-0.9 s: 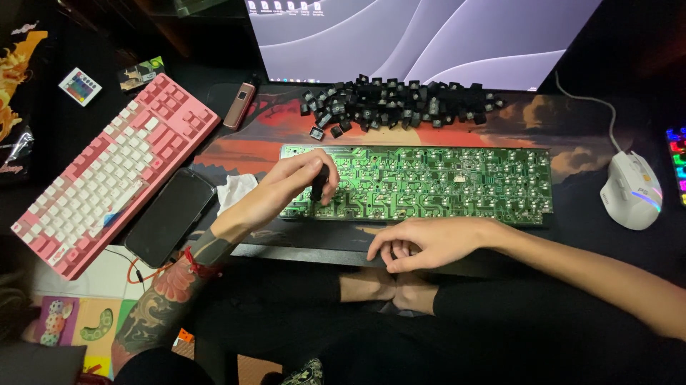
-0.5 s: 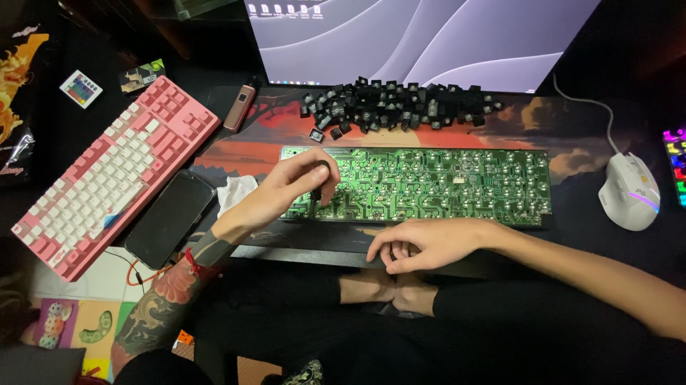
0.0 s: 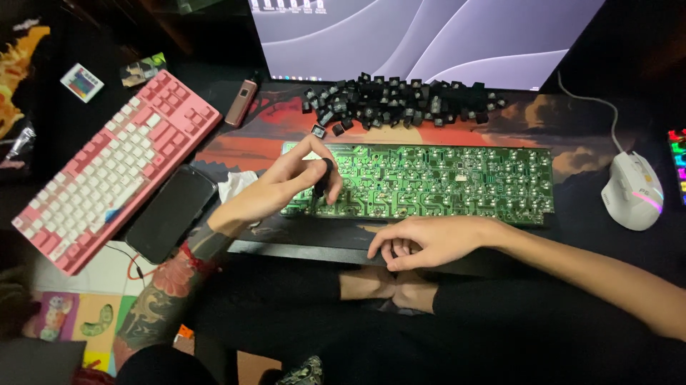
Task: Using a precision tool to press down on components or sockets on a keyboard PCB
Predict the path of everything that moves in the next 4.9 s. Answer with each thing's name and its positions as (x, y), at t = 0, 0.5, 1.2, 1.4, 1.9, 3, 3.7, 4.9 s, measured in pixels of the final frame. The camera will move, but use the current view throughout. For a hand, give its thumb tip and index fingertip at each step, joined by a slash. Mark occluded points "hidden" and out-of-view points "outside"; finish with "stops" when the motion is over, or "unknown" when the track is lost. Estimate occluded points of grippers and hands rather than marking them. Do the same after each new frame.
black precision screwdriver: (320, 182) (277, 161) (270, 172) (276, 169) (286, 180) (290, 179) stops
left hand: (325, 162)/(335, 169) (273, 140)/(287, 165) (275, 146)/(270, 183) (283, 138)/(279, 179) (292, 149)/(292, 153) (289, 148)/(299, 168) (295, 152)/(296, 155) (294, 147)/(311, 175)
right hand: (394, 265)/(379, 260) (392, 278)/(368, 270) (384, 280)/(366, 273) (381, 276)/(370, 270) (388, 272)/(373, 266) stops

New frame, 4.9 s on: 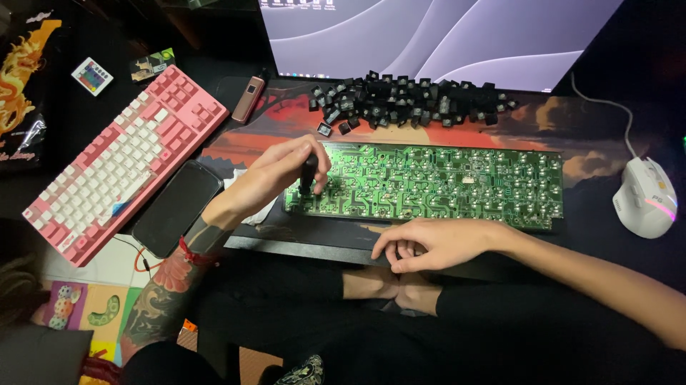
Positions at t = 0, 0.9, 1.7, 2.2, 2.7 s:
left hand: (309, 143)/(324, 172) (308, 141)/(322, 169) (316, 155)/(314, 155) (300, 142)/(301, 147) (299, 134)/(318, 162)

